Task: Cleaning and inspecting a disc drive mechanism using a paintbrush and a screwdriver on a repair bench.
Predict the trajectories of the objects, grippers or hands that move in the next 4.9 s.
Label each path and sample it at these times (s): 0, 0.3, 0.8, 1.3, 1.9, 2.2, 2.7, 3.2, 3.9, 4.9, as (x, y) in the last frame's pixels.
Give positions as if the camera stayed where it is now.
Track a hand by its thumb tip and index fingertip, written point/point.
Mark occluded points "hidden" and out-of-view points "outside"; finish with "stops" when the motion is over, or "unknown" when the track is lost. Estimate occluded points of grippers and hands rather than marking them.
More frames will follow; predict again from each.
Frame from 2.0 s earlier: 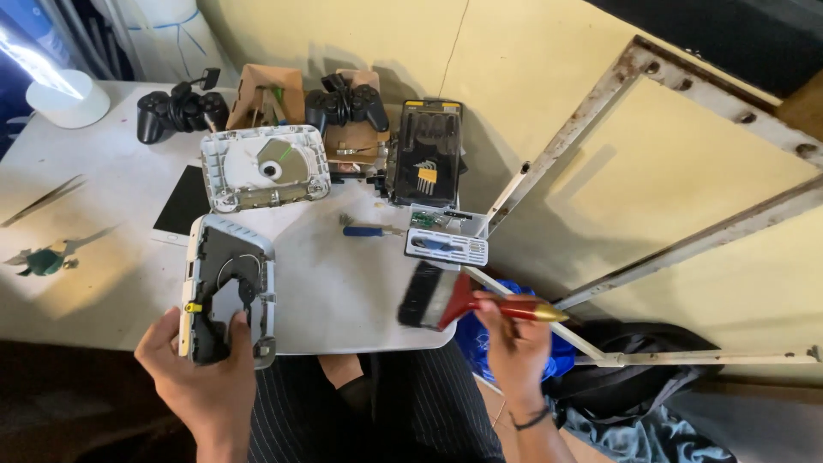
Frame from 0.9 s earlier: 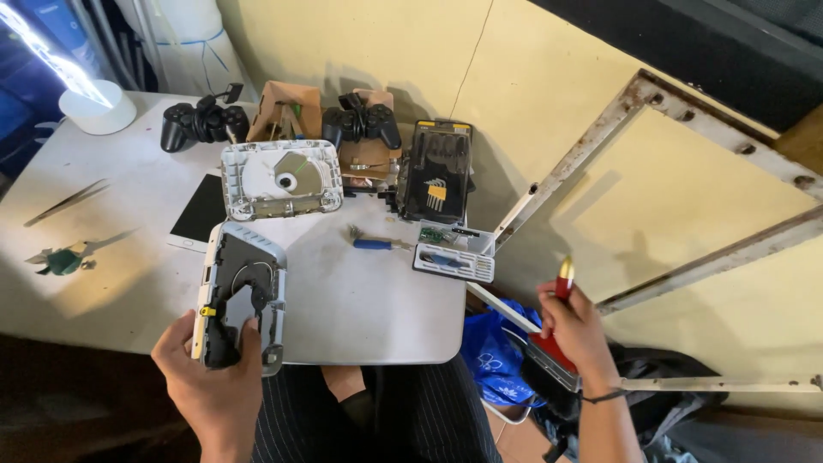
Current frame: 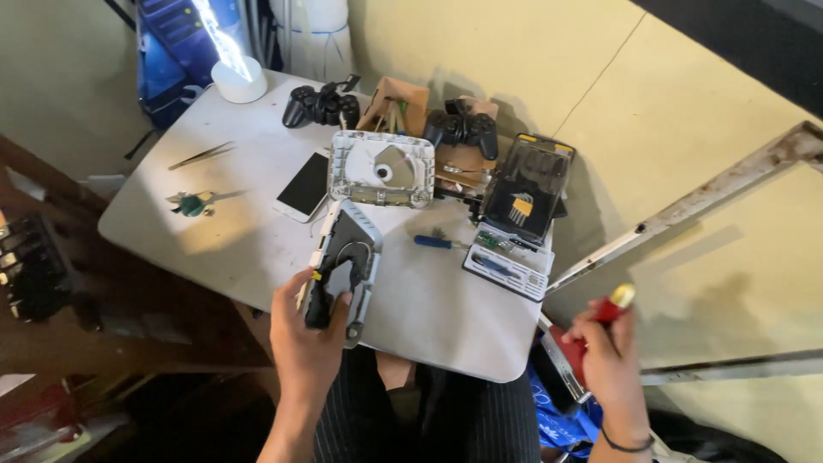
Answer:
red-handled paintbrush: (577, 345) (549, 350) (541, 348) (517, 307) (432, 326) (452, 334) (485, 355) (477, 370) (449, 396) (465, 385)
dark drive base housing with mechanism: (343, 271) (344, 285) (396, 331) (419, 331) (402, 333) (403, 335) (405, 330) (395, 329) (402, 333) (403, 329)
left hand: (342, 298)/(310, 271) (325, 301)/(300, 278) (384, 329)/(362, 294) (416, 330)/(398, 282) (340, 290)/(351, 281) (378, 322)/(378, 306) (399, 337)/(392, 314) (397, 333)/(385, 313) (398, 333)/(385, 314) (395, 322)/(385, 310)
right hand: (585, 323)/(592, 310) (577, 347)/(597, 332) (558, 363)/(568, 329) (538, 320)/(533, 284) (453, 340)/(464, 330) (464, 350)/(477, 334) (516, 360)/(528, 353) (495, 382)/(512, 372) (461, 412)/(479, 405) (477, 397)/(494, 394)

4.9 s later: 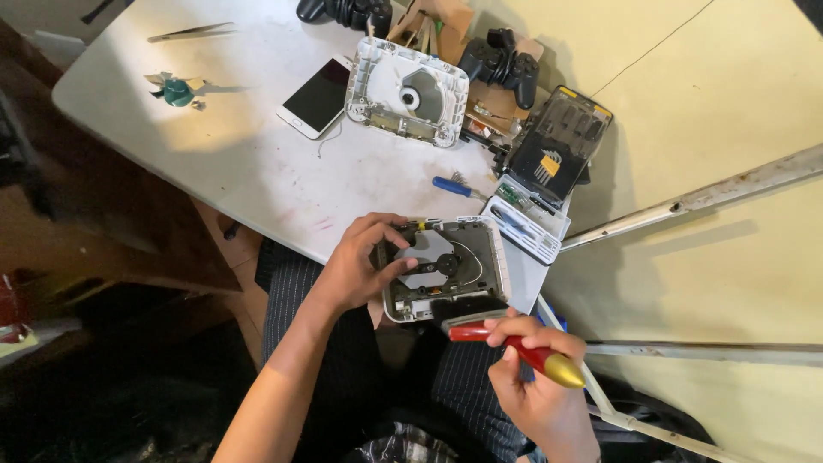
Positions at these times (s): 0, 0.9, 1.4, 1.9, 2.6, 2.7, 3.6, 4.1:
red-handled paintbrush: (499, 336) (501, 318) (512, 295) (412, 231) (418, 260) (427, 254) (430, 282) (453, 312)
dark drive base housing with mechanism: (442, 270) (443, 264) (437, 260) (419, 257) (431, 262) (433, 265) (437, 259) (446, 265)
left hand: (414, 263)/(405, 248) (411, 256)/(399, 227) (406, 247)/(381, 198) (409, 260)/(350, 177) (403, 321)/(348, 220) (404, 321)/(349, 220) (399, 313)/(354, 229) (397, 308)/(365, 238)
right hand: (509, 349)/(533, 348) (511, 327)/(531, 326) (537, 305)/(563, 300) (407, 246)/(420, 243) (420, 264)/(432, 268) (439, 249)/(454, 251) (449, 290)/(465, 293) (471, 332)/(493, 333)

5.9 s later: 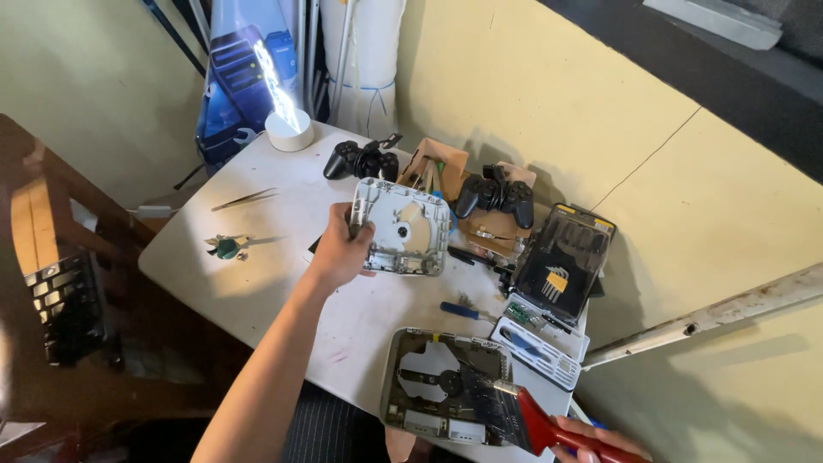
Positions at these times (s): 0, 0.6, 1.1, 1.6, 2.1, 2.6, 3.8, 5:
red-handled paintbrush: (547, 428) (557, 448) outside outside outside (643, 451) outside outside
white drive cover with disc: (400, 228) (453, 385) (465, 438) (466, 447) (424, 435) (415, 399) (432, 377) outside
left hand: (370, 226)/(359, 217) (398, 396)/(397, 351) (400, 439)/(404, 374) (387, 448)/(398, 394) (376, 444)/(383, 396) (390, 421)/(389, 388) (408, 415)/(399, 372) outside/(612, 426)
right hand: (588, 460)/(588, 432) outside/(589, 447) outside/(584, 448) outside/(585, 443) outside/(570, 461) outside outside outside

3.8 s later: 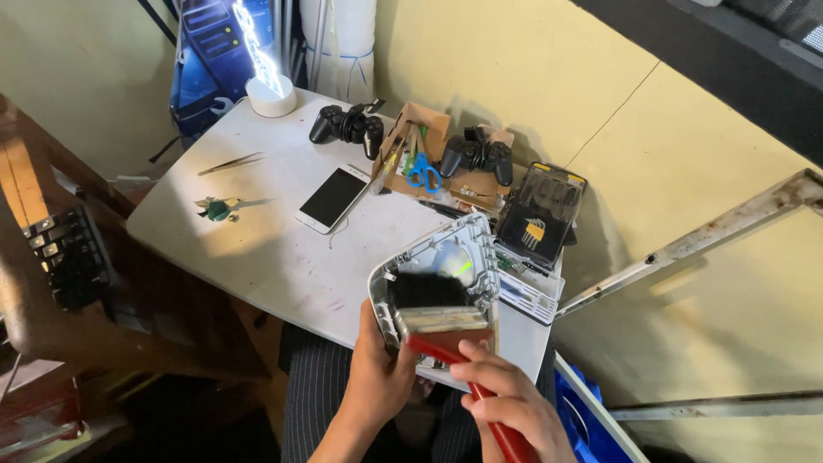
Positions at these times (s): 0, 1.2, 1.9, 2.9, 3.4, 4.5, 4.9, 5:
red-handled paintbrush: (450, 351) outside outside outside outside outside outside outside
white drive cover with disc: (435, 286) (640, 364) (741, 457) (667, 375) (622, 348) (632, 353) (641, 368) (644, 376)
left hand: (411, 331)/(401, 297) (586, 386)/(587, 335) (676, 416)/(697, 405) (574, 381)/(618, 365) (584, 368)/(583, 340) (592, 375)/(583, 373) (603, 385)/(600, 370) (609, 392)/(605, 376)
right hand: (478, 408)/(481, 405) outside outside outside outside outside outside outside

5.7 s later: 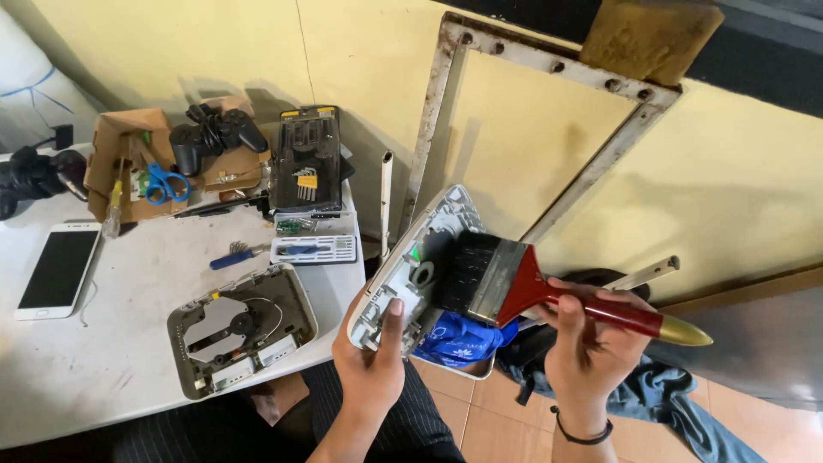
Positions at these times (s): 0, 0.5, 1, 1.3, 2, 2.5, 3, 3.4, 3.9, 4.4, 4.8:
red-handled paintbrush: (534, 288) (528, 280) (543, 268) (529, 281) (553, 277) (529, 298) (586, 295) (605, 307) (596, 307) (570, 324) (638, 294)
white drive cover with disc: (414, 270) (419, 285) (419, 283) (412, 294) (401, 274) (395, 264) (460, 238) (459, 233) (484, 224) (469, 213) (482, 221)
left hand: (394, 308)/(394, 287) (402, 312)/(401, 285) (398, 310)/(392, 281) (408, 311)/(401, 281) (380, 302)/(379, 284) (373, 304)/(369, 288) (439, 275)/(433, 249) (428, 261)/(428, 246) (453, 250)/(449, 226) (440, 237)/(434, 217) (451, 247)/(449, 229)
right hand: (573, 302)/(604, 298) (554, 307)/(594, 307) (573, 287)/(599, 279) (568, 293)/(596, 286) (584, 289)/(607, 280) (566, 310)/(586, 298) (615, 310)/(648, 302) (640, 323)/(678, 320) (642, 312)/(671, 300) (614, 345)/(648, 334) (681, 321)/(726, 317)

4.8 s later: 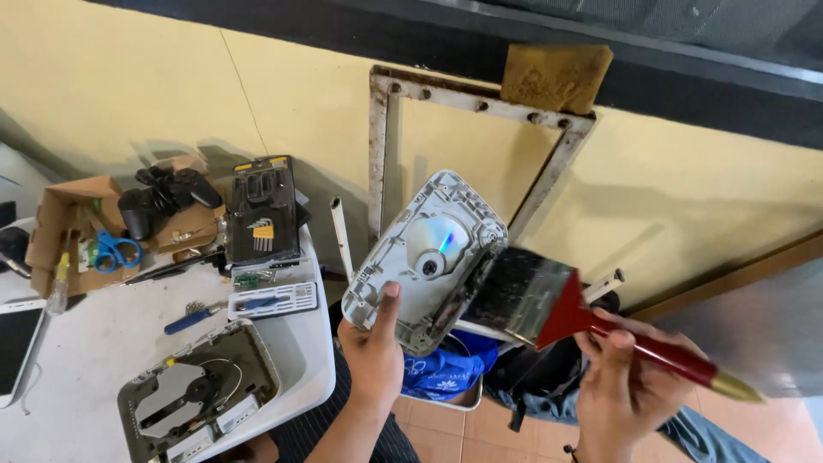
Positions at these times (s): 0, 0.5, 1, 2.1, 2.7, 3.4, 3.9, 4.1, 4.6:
red-handled paintbrush: (579, 315) (523, 345) (532, 334) (532, 313) (573, 316) (535, 324) (565, 307) (589, 316) (564, 330)
white drive cover with disc: (424, 261) (401, 247) (435, 265) (427, 306) (432, 314) (425, 318) (433, 315) (436, 320) (430, 314)
left hand: (394, 291)/(395, 271) (377, 273)/(375, 252) (408, 292)/(417, 271) (374, 321)/(373, 357) (409, 323)/(415, 311) (408, 330)/(415, 316) (407, 323)/(414, 315) (409, 325)/(414, 310) (405, 326)/(408, 308)
right hand: (619, 337)/(657, 329) (547, 370)/(581, 362) (571, 355)/(594, 338) (567, 322)/(582, 310) (613, 338)/(634, 332) (578, 338)/(600, 323) (595, 322)/(613, 310) (617, 329)/(642, 319) (584, 347)/(598, 338)

